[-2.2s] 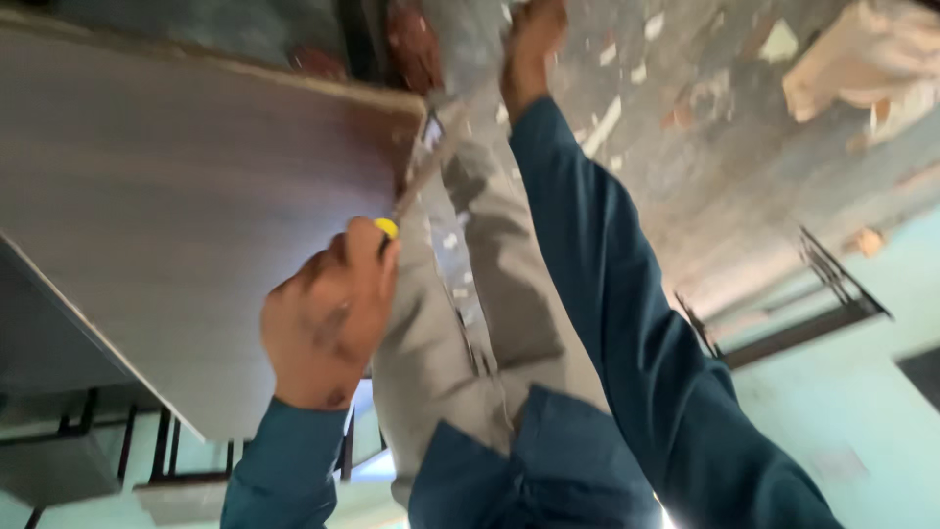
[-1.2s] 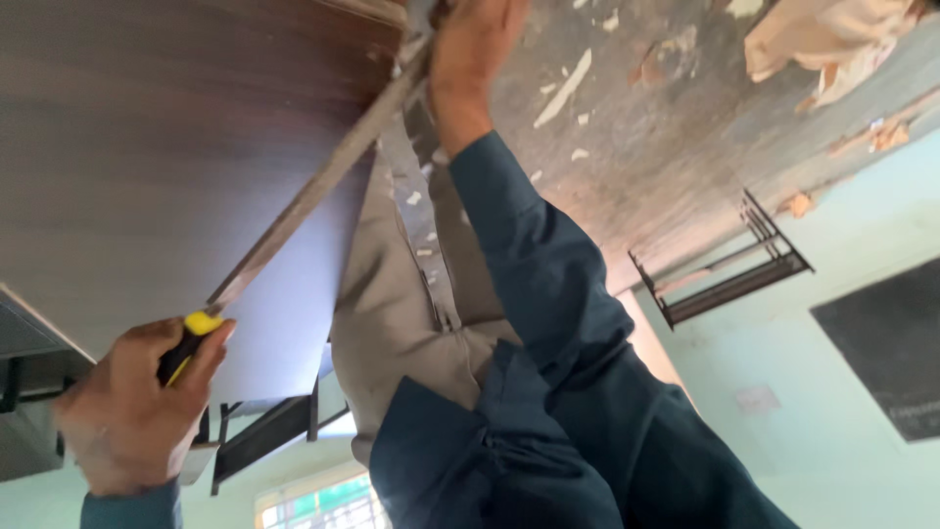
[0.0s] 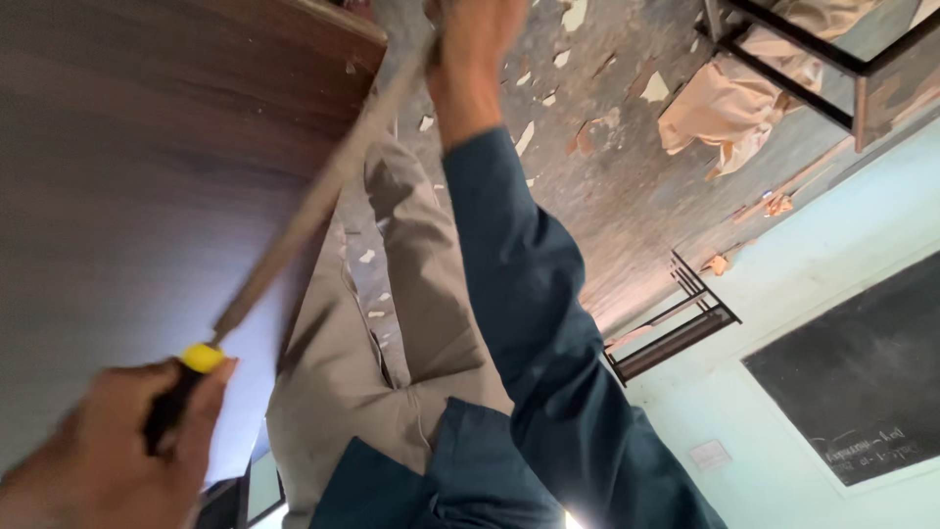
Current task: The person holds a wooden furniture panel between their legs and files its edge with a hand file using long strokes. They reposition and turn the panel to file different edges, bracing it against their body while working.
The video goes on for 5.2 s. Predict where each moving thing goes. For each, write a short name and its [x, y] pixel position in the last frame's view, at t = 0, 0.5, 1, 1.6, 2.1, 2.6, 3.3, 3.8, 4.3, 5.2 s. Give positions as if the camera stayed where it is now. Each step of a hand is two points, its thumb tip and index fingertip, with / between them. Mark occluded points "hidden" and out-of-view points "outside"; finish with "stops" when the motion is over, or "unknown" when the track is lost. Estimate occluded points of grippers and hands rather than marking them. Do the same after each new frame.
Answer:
metal hand file with yellow and black handle: [288, 242] [289, 200] [234, 280] [322, 274] [283, 309] [334, 279] [317, 280] [271, 363] [333, 273] [266, 383]
left hand: [252, 359]/[224, 356] [217, 356]/[172, 367] [150, 429]/[97, 435] [277, 346]/[250, 330] [215, 444]/[191, 423] [253, 390]/[232, 369] [265, 361]/[256, 347] [201, 465]/[184, 444] [273, 336]/[254, 350] [192, 470]/[168, 477]

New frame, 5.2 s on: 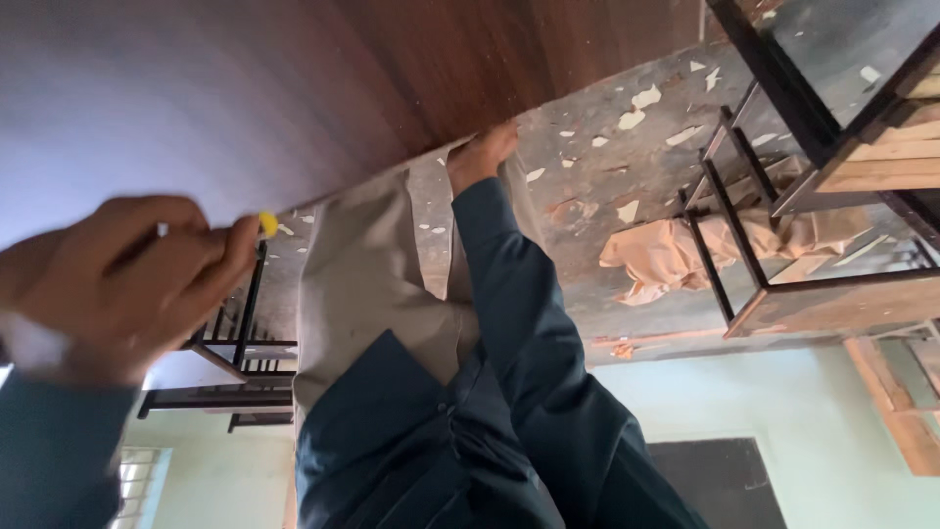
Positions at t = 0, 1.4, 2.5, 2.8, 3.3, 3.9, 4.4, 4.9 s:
metal hand file with yellow and black handle: [279, 220] [374, 239] [382, 257] [361, 277] [346, 245] [409, 256] [502, 250] [396, 153]
left hand: [236, 253]/[205, 243] [238, 385]/[198, 355] [263, 299]/[256, 299] [178, 408]/[168, 398] [102, 379]/[89, 372] [289, 431]/[281, 401] [557, 421]/[556, 392] [388, 159]/[418, 134]
right hand: [510, 102]/[496, 85] [500, 92]/[475, 73] [469, 139]/[462, 134] [457, 128]/[449, 125] [463, 127]/[453, 128] [465, 148]/[455, 162] [562, 274]/[559, 257] [409, 219]/[394, 155]

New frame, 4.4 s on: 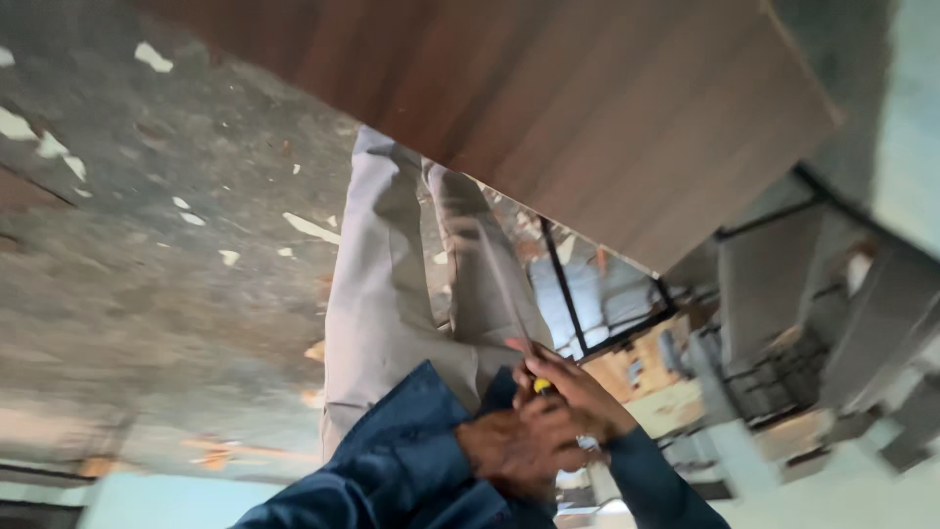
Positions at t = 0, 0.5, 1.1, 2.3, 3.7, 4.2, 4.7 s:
metal hand file with yellow and black handle: [517, 326] [584, 243] [613, 150] [577, 41] outside outside outside
left hand: [557, 465]/[595, 440] [430, 189]/[442, 188] [502, 165]/[528, 177] [431, 114]/[468, 132] [364, 65]/[408, 88] [385, 74]/[411, 68] [252, 48]/[292, 52]
right hand: [542, 363]/[515, 349] [666, 309]/[650, 267] [566, 143]/[600, 93] outside outside outside unknown

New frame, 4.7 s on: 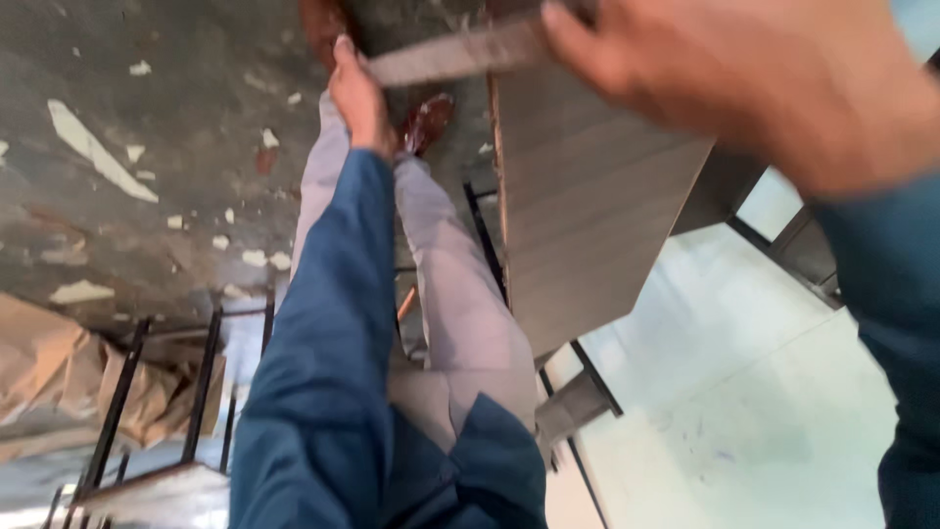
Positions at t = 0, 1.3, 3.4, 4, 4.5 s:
metal hand file with yellow and black handle: [499, 47] [643, 52] outside outside outside
left hand: [336, 23]/[372, 59] [383, 32]/[418, 82] outside outside/[390, 11] outside

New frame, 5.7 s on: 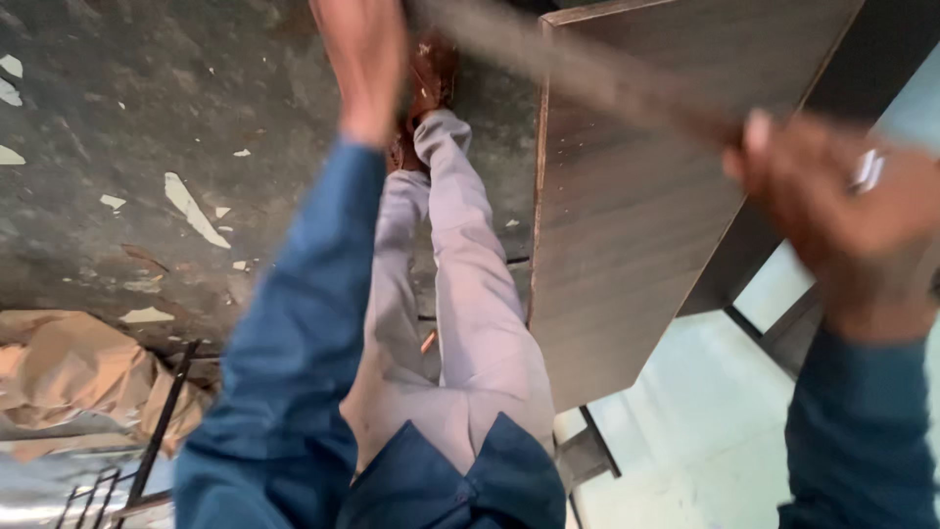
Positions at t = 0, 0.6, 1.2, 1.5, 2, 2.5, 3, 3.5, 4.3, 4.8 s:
metal hand file with yellow and black handle: [632, 88] [585, 37] [546, 200] [527, 262] [527, 333] [502, 329] [503, 400] [541, 413] [499, 393] [495, 413]
left hand: outside/[374, 6] outside [438, 198]/[462, 181] [468, 189]/[474, 187] [463, 245]/[461, 232] [467, 273]/[459, 263] [433, 327]/[438, 326] [413, 359]/[406, 336] [440, 342]/[436, 334] [453, 363]/[450, 344]
right hand: [712, 188]/[717, 160] [697, 140]/[715, 102] [658, 279]/[638, 254] [593, 330]/[584, 307] [566, 387]/[577, 364] [543, 393]/[552, 384] [529, 444]/[537, 442] [573, 469]/[582, 463] [531, 428]/[543, 425] [518, 445]/[527, 450]

